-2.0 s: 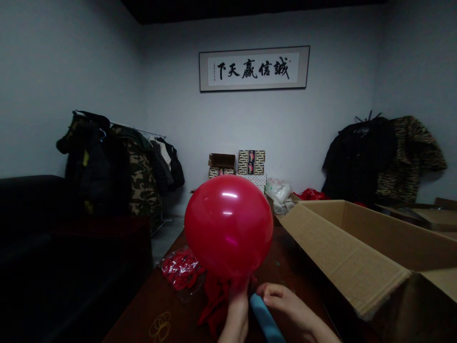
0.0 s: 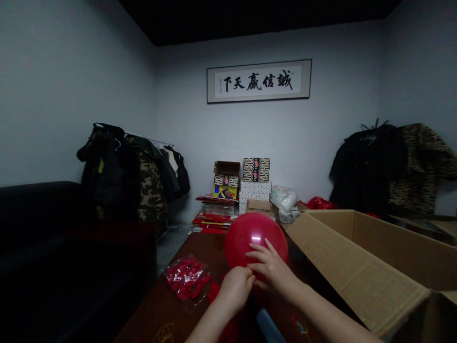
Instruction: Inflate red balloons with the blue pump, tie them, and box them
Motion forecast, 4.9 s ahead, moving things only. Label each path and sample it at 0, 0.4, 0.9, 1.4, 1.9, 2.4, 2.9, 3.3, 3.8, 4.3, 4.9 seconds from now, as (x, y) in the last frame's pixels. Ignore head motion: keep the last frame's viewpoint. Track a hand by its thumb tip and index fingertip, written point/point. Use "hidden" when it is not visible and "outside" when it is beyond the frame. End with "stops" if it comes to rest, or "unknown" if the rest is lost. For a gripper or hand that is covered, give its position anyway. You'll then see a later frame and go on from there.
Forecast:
inflated red balloon: (256, 250) (276, 253) (277, 262) (255, 251) (251, 265) (255, 278) (269, 256) (265, 275) (247, 275) (254, 290) (249, 285)
left hand: (254, 278)/(257, 285) (249, 269)/(251, 278) (243, 268)/(244, 278) (234, 255)/(231, 247) (222, 260)/(230, 273) (230, 259)/(240, 285) (258, 285)/(248, 283) (254, 278)/(248, 281) (247, 272)/(249, 281) (233, 265)/(232, 287) (236, 258)/(236, 246)
right hand: (255, 281)/(246, 270) (250, 270)/(249, 268) (255, 264)/(253, 266) (252, 277)/(246, 273) (254, 273)/(248, 272) (253, 275)/(248, 274) (251, 270)/(247, 271) (251, 274)/(250, 274) (252, 276)/(248, 273) (256, 259)/(255, 264) (249, 275)/(249, 275)

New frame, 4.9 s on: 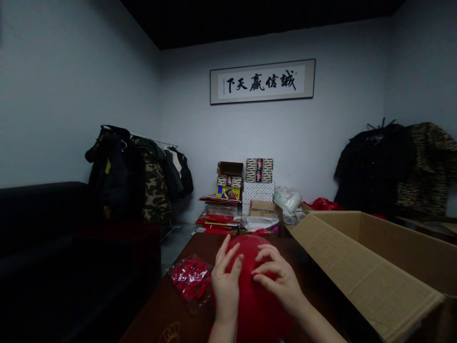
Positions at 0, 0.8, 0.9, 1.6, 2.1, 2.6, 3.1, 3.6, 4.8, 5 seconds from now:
inflated red balloon: (256, 286) (258, 277) (260, 285) (265, 293) (276, 248) (266, 277) (279, 269) (274, 254) (380, 204) (388, 207)
left hand: (242, 258)/(241, 246) (254, 270)/(263, 264) (255, 268)/(261, 263) (262, 259)/(270, 255) (269, 249)/(277, 247) (268, 255)/(275, 255) (273, 252)/(276, 250) (285, 260)/(294, 259) (381, 232)/(389, 232) (388, 237)/(396, 238)
right hand: (256, 276)/(255, 275) (257, 269)/(259, 273) (259, 265)/(257, 271) (267, 253)/(265, 260) (275, 247)/(272, 249) (275, 252)/(274, 254) (285, 253)/(283, 253) (293, 261)/(285, 249) (388, 232)/(374, 216) (394, 234)/(388, 209)

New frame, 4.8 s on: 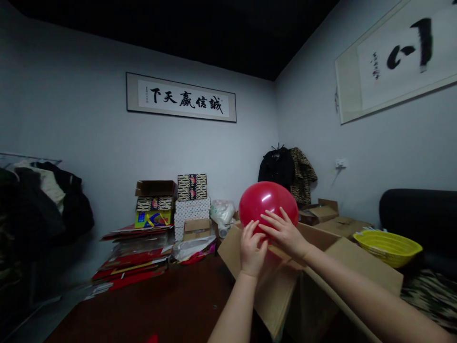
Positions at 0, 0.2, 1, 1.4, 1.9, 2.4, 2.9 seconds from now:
inflated red balloon: (268, 212) (274, 213) (279, 239) (287, 244) (292, 253) stops
left hand: (264, 240)/(268, 239) (271, 241)/(275, 241) (286, 246)/(285, 240) (266, 246)/(266, 243) outside outside outside
right hand: (268, 238)/(259, 227) (275, 237)/(269, 217) (298, 245)/(284, 225) (292, 237)/(285, 221) outside/(216, 320) outside outside

